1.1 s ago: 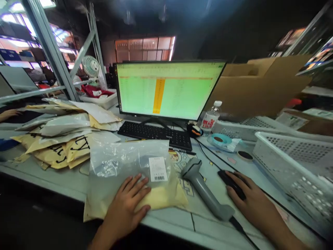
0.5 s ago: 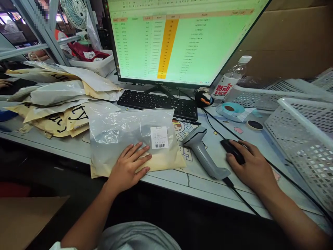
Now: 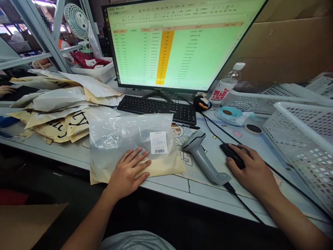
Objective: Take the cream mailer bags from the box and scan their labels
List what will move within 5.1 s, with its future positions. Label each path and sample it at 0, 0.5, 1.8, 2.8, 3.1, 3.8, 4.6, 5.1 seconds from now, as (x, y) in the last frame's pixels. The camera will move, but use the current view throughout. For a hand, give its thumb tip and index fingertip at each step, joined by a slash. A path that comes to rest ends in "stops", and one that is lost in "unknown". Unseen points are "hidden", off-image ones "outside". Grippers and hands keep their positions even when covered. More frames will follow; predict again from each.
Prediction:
right hand: (227, 155)/(229, 145) (231, 156)/(233, 145) (232, 155)/(233, 145) (235, 155)/(236, 144) (234, 155)/(233, 143) stops

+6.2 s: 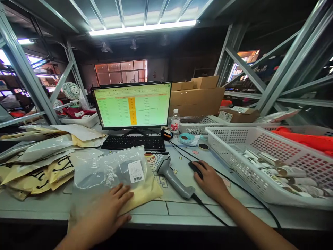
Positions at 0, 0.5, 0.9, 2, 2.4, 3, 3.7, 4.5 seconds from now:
cream mailer bag with dark contents: (112, 181) (112, 184) (112, 184) hidden hidden (91, 225) (97, 198) (94, 202)
left hand: (129, 208)/(137, 191) (152, 147)/(151, 142) (156, 152)/(157, 144) unknown

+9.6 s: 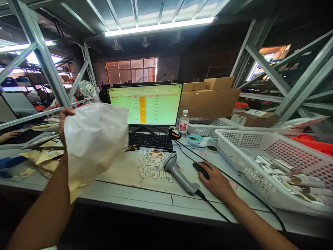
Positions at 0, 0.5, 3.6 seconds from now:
flat cream and white mailer bag: (95, 144) (128, 180) (117, 176)
left hand: (67, 110)/(70, 113) (107, 151)/(102, 152) (132, 219)/(145, 218)

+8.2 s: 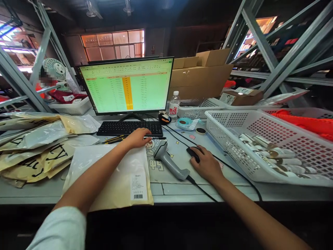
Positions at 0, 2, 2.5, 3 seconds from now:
plump cream and white mailer bag: (39, 135) (39, 135) (39, 135) (30, 115)

